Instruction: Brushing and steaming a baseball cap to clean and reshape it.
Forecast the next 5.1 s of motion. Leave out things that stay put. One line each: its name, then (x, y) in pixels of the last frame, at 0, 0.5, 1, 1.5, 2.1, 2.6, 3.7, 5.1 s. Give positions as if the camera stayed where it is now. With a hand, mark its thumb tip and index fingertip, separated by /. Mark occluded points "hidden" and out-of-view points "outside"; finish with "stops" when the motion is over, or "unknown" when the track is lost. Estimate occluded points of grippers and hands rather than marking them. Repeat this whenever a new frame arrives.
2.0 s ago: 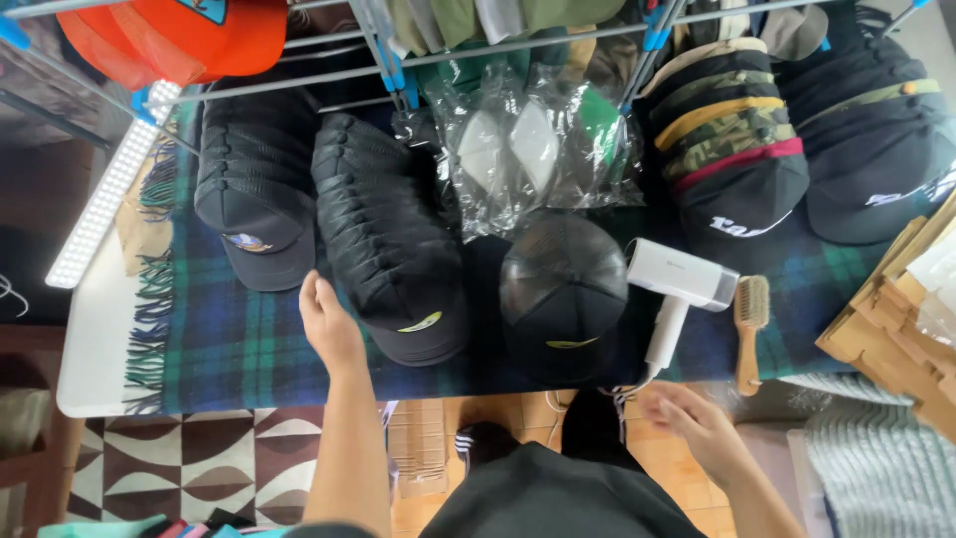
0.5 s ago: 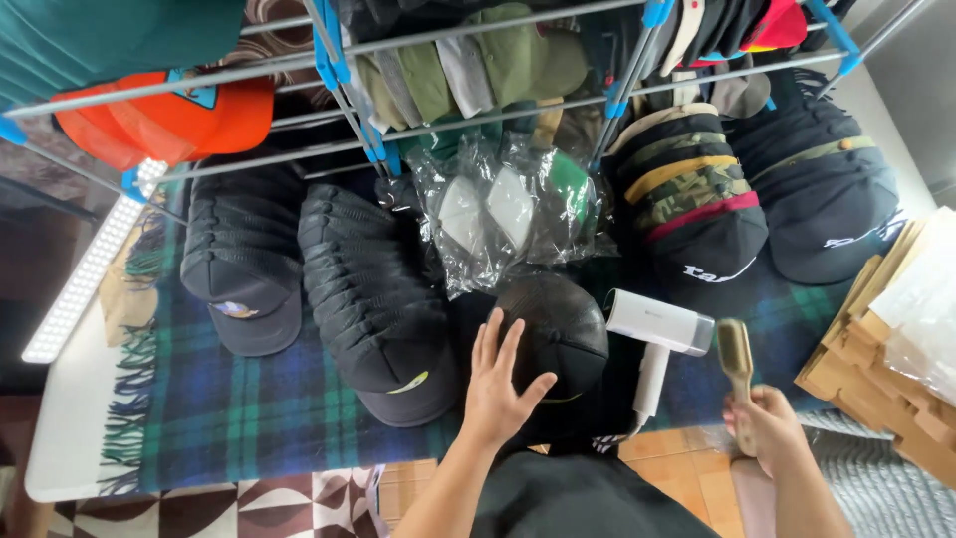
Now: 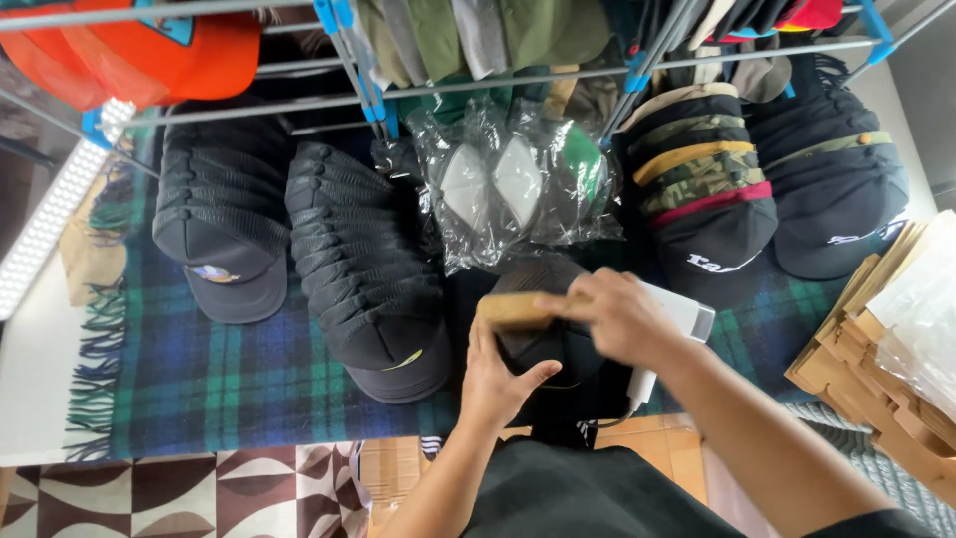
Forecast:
black mesh cap with yellow logo: (547, 336) (561, 327) (584, 331) (580, 332) (571, 331) (548, 317) (541, 321) (554, 332)
wooden brush: (538, 308) (533, 245) (471, 264) (489, 244) (615, 276) (608, 290) (623, 374) (542, 269)
left hand: (560, 370)/(482, 312) (545, 384)/(476, 335) (504, 405)/(495, 378) (490, 387)/(490, 365) (493, 374)/(488, 350) (544, 347)/(501, 290) (601, 371)/(532, 282) (532, 395)/(481, 348)
right hand: (591, 309)/(539, 304) (593, 242)/(550, 241) (494, 248)/(503, 250) (527, 237)/(512, 240) (657, 301)/(631, 264) (622, 315)/(611, 307) (627, 407)/(625, 374) (568, 289)/(580, 286)

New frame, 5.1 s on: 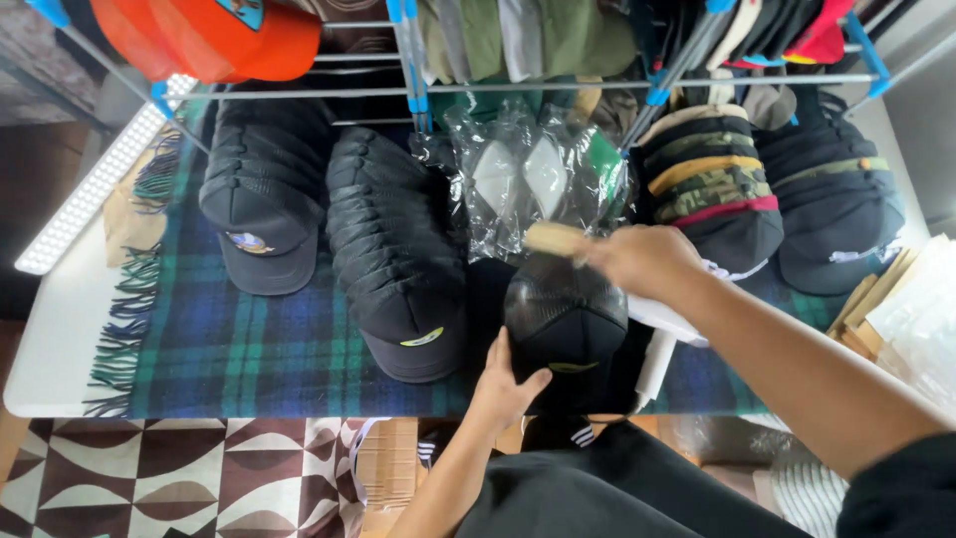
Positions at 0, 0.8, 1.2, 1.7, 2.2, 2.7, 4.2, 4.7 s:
wooden brush: (571, 244) (619, 257) (631, 330) (624, 388) (596, 428) (514, 370) (610, 302) (622, 354)
left hand: (547, 374)/(499, 330) (520, 383)/(500, 351) (517, 363)/(498, 351) (520, 372)/(496, 351) (511, 343)/(504, 344) (466, 339)/(509, 352) (514, 374)/(513, 380) (512, 371)/(512, 377)
right hand: (593, 266)/(603, 267) (651, 301)/(637, 266) (642, 361)/(642, 340) (628, 425)/(634, 392) (601, 471)/(602, 440) (542, 408)/(527, 397) (625, 348)/(619, 338) (600, 390)/(625, 363)

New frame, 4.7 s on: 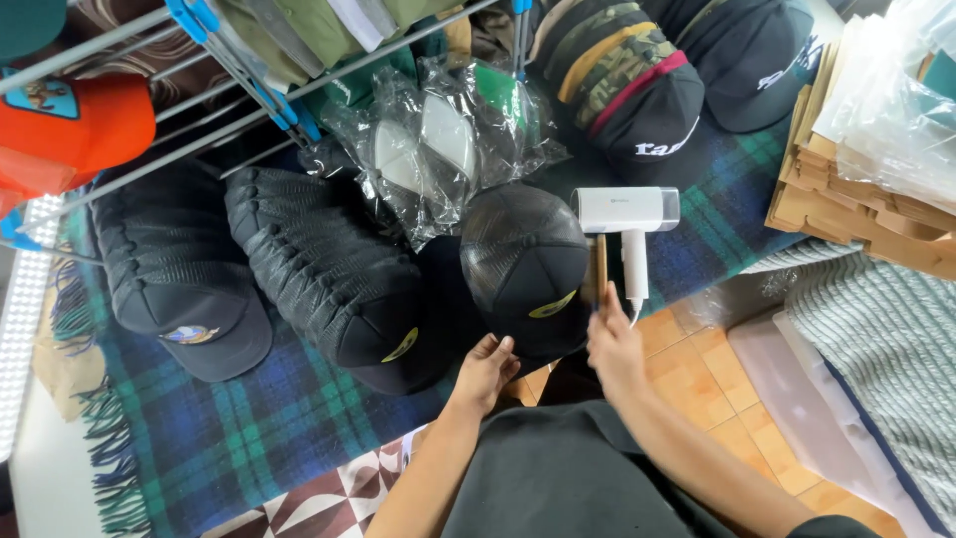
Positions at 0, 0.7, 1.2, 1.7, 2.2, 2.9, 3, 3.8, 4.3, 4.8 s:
wooden brush: (600, 276) (600, 351) (532, 326) (559, 295) (608, 242) (517, 253) (489, 193) (562, 179) (559, 178) (627, 330)
left hand: (510, 339)/(512, 344) (511, 341)/(502, 350) (513, 344)/(517, 347) (510, 345)/(512, 345) (514, 344)/(516, 342) (515, 343)/(516, 340) (515, 342)/(517, 338) (514, 343)/(510, 347) (511, 320)/(507, 310) (509, 328)/(508, 314)
right hand: (595, 320)/(607, 284) (626, 390)/(614, 363) (581, 334)/(539, 333) (593, 320)/(566, 312) (621, 289)/(616, 253) (557, 254)/(563, 248) (528, 256)/(541, 247) (626, 206)/(584, 176) (583, 209)/(572, 187) (656, 373)/(647, 340)

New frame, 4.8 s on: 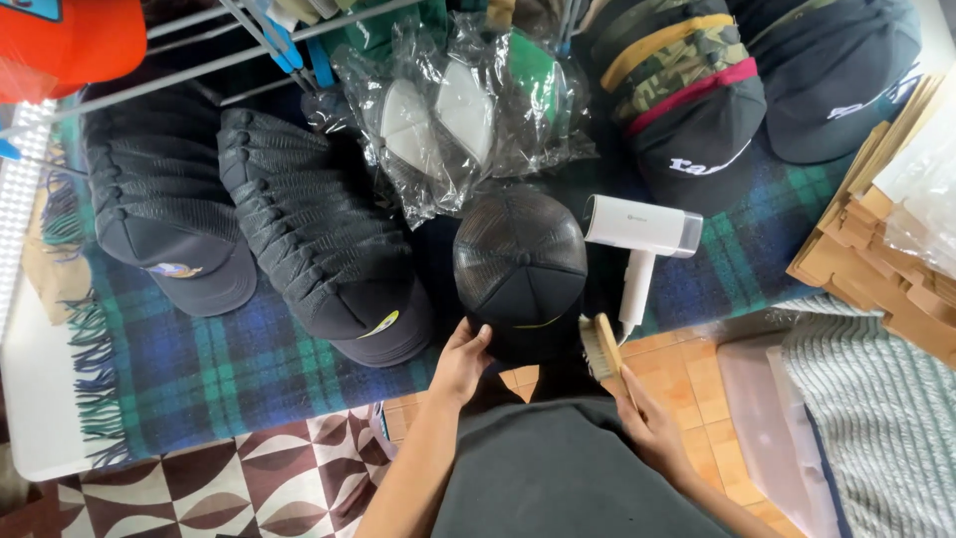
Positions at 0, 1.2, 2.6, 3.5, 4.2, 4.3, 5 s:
wooden brush: (606, 359) (586, 362) (708, 287) stops
white handheld steamer: (642, 236) (642, 236) (686, 209) (602, 203) (653, 237) (648, 264) (563, 162)
left hand: (490, 326)/(493, 310) (438, 308)/(490, 322) (513, 336)/(485, 326) (526, 328)/(480, 316) stops
right hand: (626, 403)/(626, 367) (609, 409)/(590, 378) (679, 279)/(705, 232) (639, 278)/(627, 225) (665, 293)/(682, 254) (657, 312)/(673, 277) (624, 220)/(605, 165)

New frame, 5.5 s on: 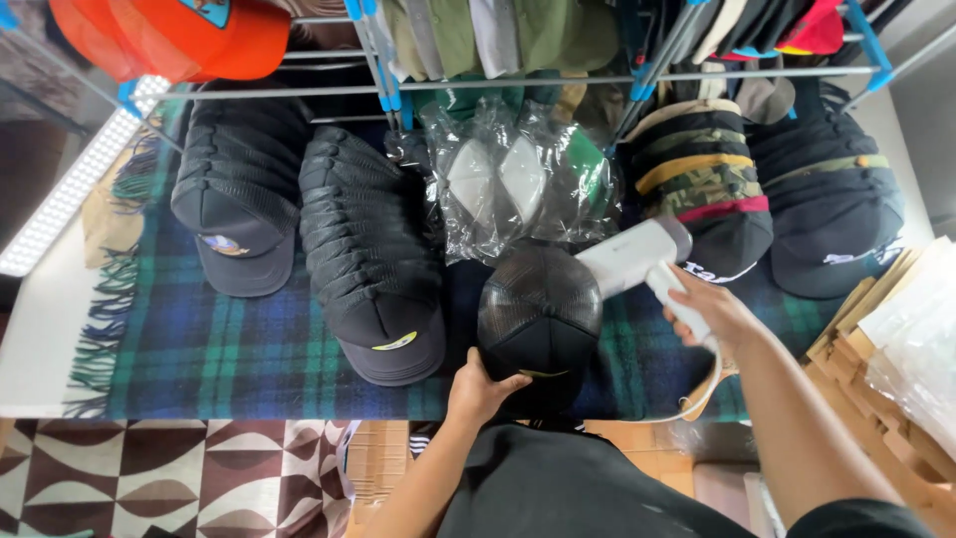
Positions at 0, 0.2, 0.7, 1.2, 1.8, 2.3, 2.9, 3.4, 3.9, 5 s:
black mesh cap with yellow logo: (539, 324) (540, 321) (547, 321) (552, 322) (550, 323) (549, 324) (550, 352) (547, 321) (543, 318) (552, 295)
white handheld steamer: (638, 262) (644, 280) (646, 221) (556, 230) (451, 228) (476, 203) (406, 313) (608, 209) (680, 302) (629, 327)
left hand: (530, 379)/(486, 361) (531, 379)/(487, 363) (534, 376)/(492, 365) (538, 375)/(502, 366) (522, 380)/(499, 352) (510, 379)/(496, 355) (492, 361)/(491, 350) (486, 358)/(488, 345) (536, 390)/(524, 390) (556, 288)/(566, 267)
right hand: (669, 293)/(668, 265) (673, 316)/(674, 287) (676, 278)/(681, 221) (612, 277)/(602, 221) (473, 218)/(460, 199) (504, 205)/(492, 174) (479, 321)/(430, 306) (644, 268)/(648, 210) (699, 386)/(724, 329) (599, 395)/(660, 358)

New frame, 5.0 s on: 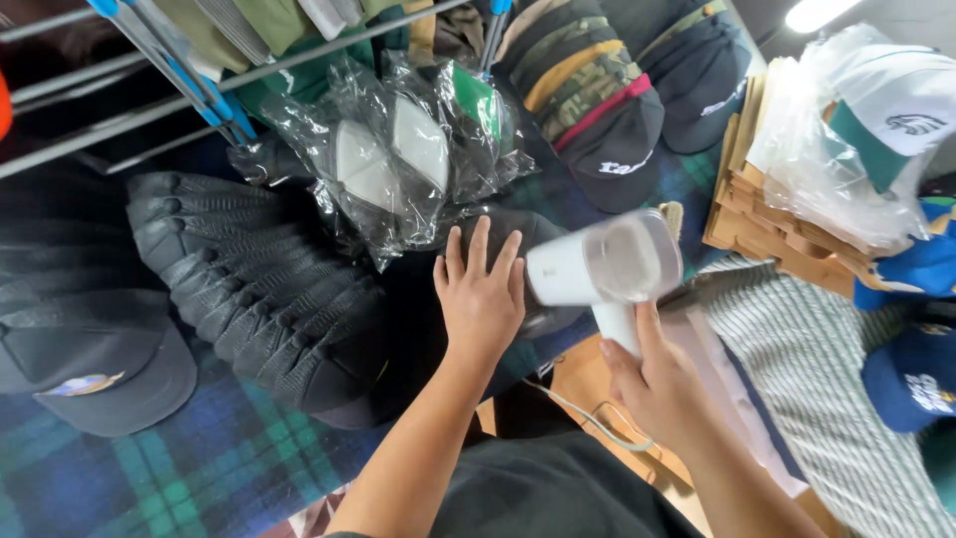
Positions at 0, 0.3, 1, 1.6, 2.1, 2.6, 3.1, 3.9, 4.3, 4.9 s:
black mesh cap with yellow logo: (515, 269) (511, 270) (504, 266) (536, 263) (558, 268) (554, 273) (542, 274) (534, 277) (533, 276) (526, 270)
white handheld steamer: (603, 269) (604, 261) (621, 256) (627, 249) (583, 188) (610, 240) (602, 316) (621, 353) (636, 350) (620, 329)
right hand: (609, 347)/(640, 284) (605, 338)/(638, 282) (632, 328)/(664, 275) (662, 285)/(639, 271) (622, 207)/(593, 197) (644, 270)/(620, 249) (605, 361)/(595, 338) (598, 399)/(599, 386) (607, 397)/(616, 371) (590, 392)/(603, 379)

